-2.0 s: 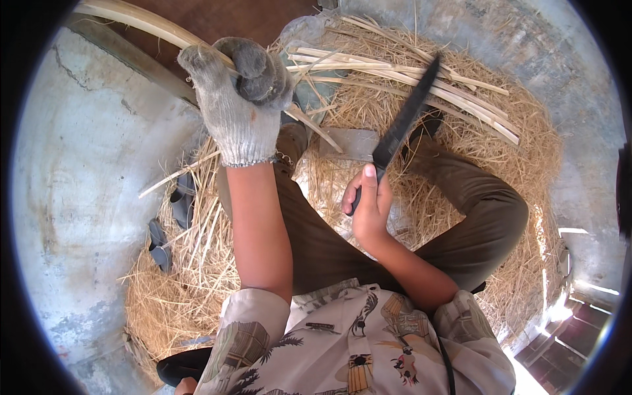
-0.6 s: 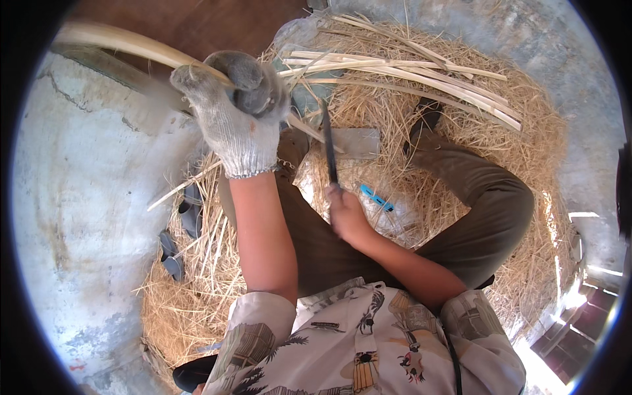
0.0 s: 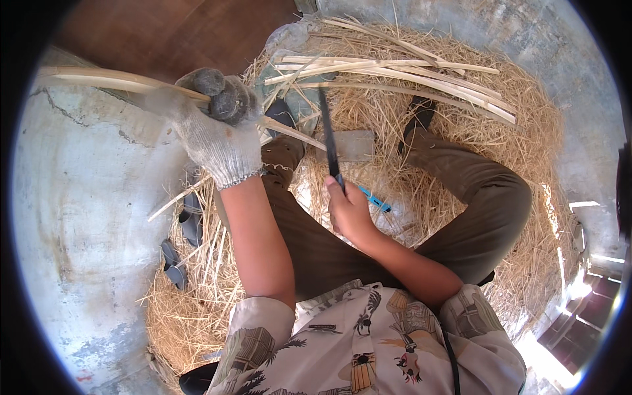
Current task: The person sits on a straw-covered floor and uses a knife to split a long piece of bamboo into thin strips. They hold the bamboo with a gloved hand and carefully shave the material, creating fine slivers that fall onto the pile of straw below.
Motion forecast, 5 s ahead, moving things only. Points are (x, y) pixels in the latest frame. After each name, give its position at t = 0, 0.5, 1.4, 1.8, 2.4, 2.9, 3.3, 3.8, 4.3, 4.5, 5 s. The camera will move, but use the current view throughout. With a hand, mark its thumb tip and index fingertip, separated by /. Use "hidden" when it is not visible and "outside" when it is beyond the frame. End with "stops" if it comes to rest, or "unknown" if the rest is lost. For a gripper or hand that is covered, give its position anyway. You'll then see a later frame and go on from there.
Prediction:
black-bladed knife: (332, 155) (338, 144) (359, 125) (347, 126) (332, 153) (351, 161) (343, 166) (333, 163) (346, 156) (378, 150) (343, 168)
long tapered bamboo slat: (148, 87) (147, 88) (159, 80) (161, 79) (163, 76) (169, 76) (165, 77) (163, 77) (175, 68) stops
left hand: (153, 96)/(202, 83) (155, 97)/(208, 86) (152, 101)/(222, 89) (154, 92)/(225, 85) (162, 90)/(230, 79) (184, 74)/(223, 69) (158, 88)/(219, 78) (166, 89)/(223, 81) (186, 79)/(227, 90) (186, 80)/(229, 89) (171, 81)/(239, 80)
right hand: (331, 180)/(331, 199) (332, 175)/(330, 196) (345, 164)/(344, 184) (341, 157)/(342, 177) (336, 166)/(342, 182) (348, 176)/(350, 189) (340, 182)/(344, 192) (332, 189)/(336, 201) (337, 180)/(338, 192) (344, 173)/(343, 188) (339, 181)/(341, 193)

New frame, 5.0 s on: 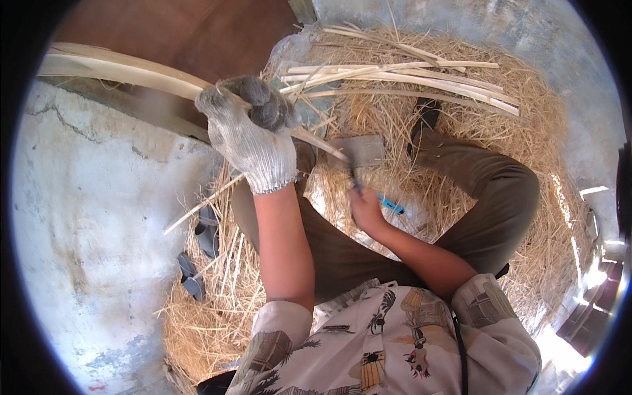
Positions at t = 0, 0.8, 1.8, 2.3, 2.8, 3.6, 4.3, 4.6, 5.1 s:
black-bladed knife: (353, 173) (374, 145) (340, 170) (347, 176) (339, 165) (345, 183) (362, 143) (348, 173) (350, 161)
long tapered bamboo slat: (188, 87) (180, 91) (171, 96) (166, 103) (165, 100) (172, 100) (170, 101) (166, 102) (161, 110)
left hand: (185, 99)/(247, 95) (199, 96)/(232, 94) (173, 104)/(230, 97) (167, 115)/(231, 111) (168, 104)/(220, 99) (186, 103)/(231, 105) (183, 105)/(221, 110) (174, 119)/(232, 119) (162, 122)/(220, 114)

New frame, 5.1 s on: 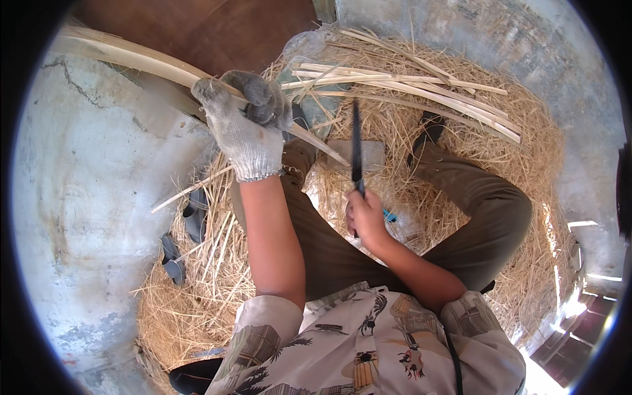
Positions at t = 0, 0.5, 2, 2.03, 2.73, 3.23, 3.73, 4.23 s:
black-bladed knife: (357, 163) (369, 150) (366, 152) (353, 161) (363, 150) (378, 144) (376, 143) (381, 149)
long tapered bamboo slat: (185, 75) (190, 70) (219, 55) (223, 52) (215, 76) (191, 74) (190, 71) (187, 71)
left hand: (184, 87)/(245, 91) (198, 79)/(251, 90) (229, 64)/(260, 72) (228, 63)/(261, 73) (207, 104)/(283, 117) (191, 93)/(260, 109) (185, 87)/(260, 106) (183, 77)/(251, 94)
right hand: (349, 193)/(351, 199) (355, 180)/(358, 186) (350, 179)/(350, 188) (349, 184)/(349, 193) (354, 175)/(356, 185) (360, 179)/(361, 183) (355, 178)/(354, 185) (349, 180)/(352, 187)

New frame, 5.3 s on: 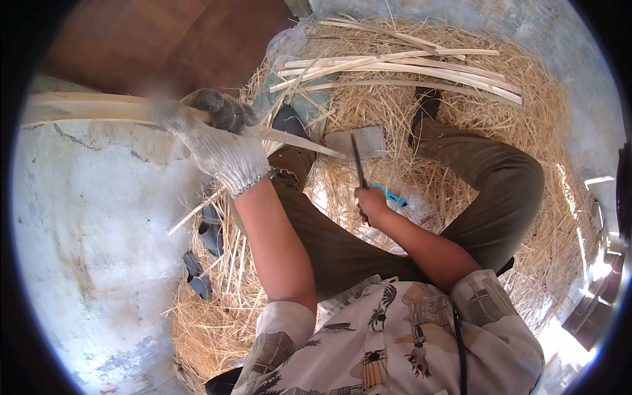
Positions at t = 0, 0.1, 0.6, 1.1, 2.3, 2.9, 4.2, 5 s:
black-bladed knife: (359, 172) (362, 143) (345, 149) (352, 134) (347, 159) (350, 134) (353, 130) (325, 158)
long tapered bamboo slat: (146, 111) (146, 111) (159, 115) (157, 112) (155, 116) (156, 108) (157, 108) (166, 109)
left hand: (153, 109)/(211, 118) (152, 107)/(206, 115) (175, 102)/(211, 99) (169, 105)/(210, 102) (174, 105)/(202, 101) (174, 104)/(210, 97) (182, 102)/(208, 104) (185, 101)/(211, 95)
right hand: (355, 189)/(358, 197) (358, 170)/(359, 179) (342, 181)/(347, 186) (348, 172)/(349, 179) (343, 174)/(348, 189) (349, 161)/(349, 178) (353, 155)/(352, 173) (335, 183)/(340, 200)

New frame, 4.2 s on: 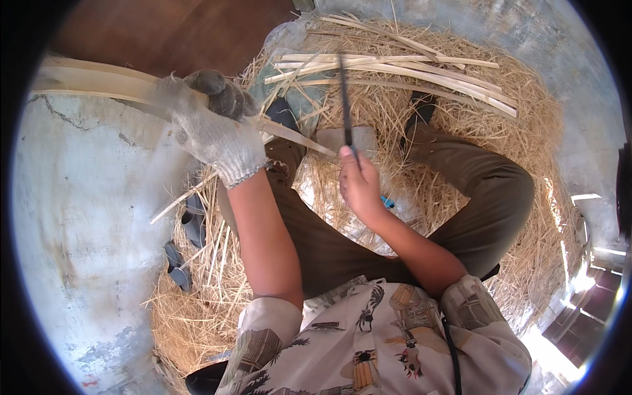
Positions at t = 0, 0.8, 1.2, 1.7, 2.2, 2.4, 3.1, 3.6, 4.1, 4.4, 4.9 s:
black-bladed knife: (348, 128) (317, 154) (323, 150) (357, 172) (354, 149) (360, 146) (347, 137) (369, 131) (377, 115) (345, 159) (331, 146)
long tapered bamboo slat: (150, 89) (160, 91) (172, 81) (178, 77) (173, 82) (183, 75) (168, 82) (183, 74) (182, 70) (175, 82) (160, 91)
left hand: (178, 84)/(205, 88) (181, 83)/(208, 80) (188, 75)/(226, 80) (185, 76)/(228, 73) (194, 75)/(216, 73) (207, 74)/(223, 72) (189, 76)/(217, 78) (205, 71)/(226, 75) (197, 75)/(223, 75) (188, 85)/(213, 79) (179, 85)/(211, 88)
right hand: (346, 153)/(343, 172) (325, 181)/(329, 198) (329, 170)/(334, 191) (347, 173)/(346, 188) (349, 167)/(350, 185) (340, 174)/(340, 191) (344, 164)/(344, 186) (364, 154)/(358, 178) (366, 147)/(360, 169) (338, 175)/(339, 191) (332, 173)/(335, 190)

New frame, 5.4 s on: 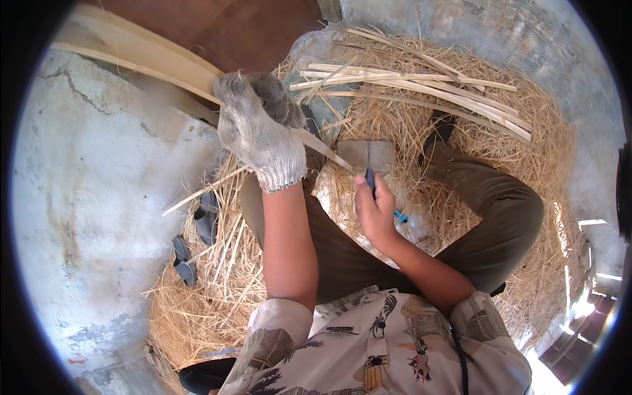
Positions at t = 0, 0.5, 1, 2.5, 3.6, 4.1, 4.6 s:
black-bladed knife: (369, 161) (369, 155) (377, 150) (393, 140) (370, 173) (371, 161) (386, 138)
long tapered bamboo slat: (205, 80) (206, 77) (205, 78) (215, 79) (231, 102) stops
left hand: (226, 79)/(258, 85) (223, 77)/(252, 86) (219, 75)/(251, 92) (214, 80)/(286, 91) (215, 130)/(305, 125) (206, 137)/(297, 134) (213, 129)/(290, 131)
right hand: (359, 182)/(360, 196) (360, 181)/(358, 196) (361, 182)/(358, 197) (373, 174)/(372, 193) (362, 199)/(372, 211) (365, 195)/(370, 208) (371, 179)/(377, 193)

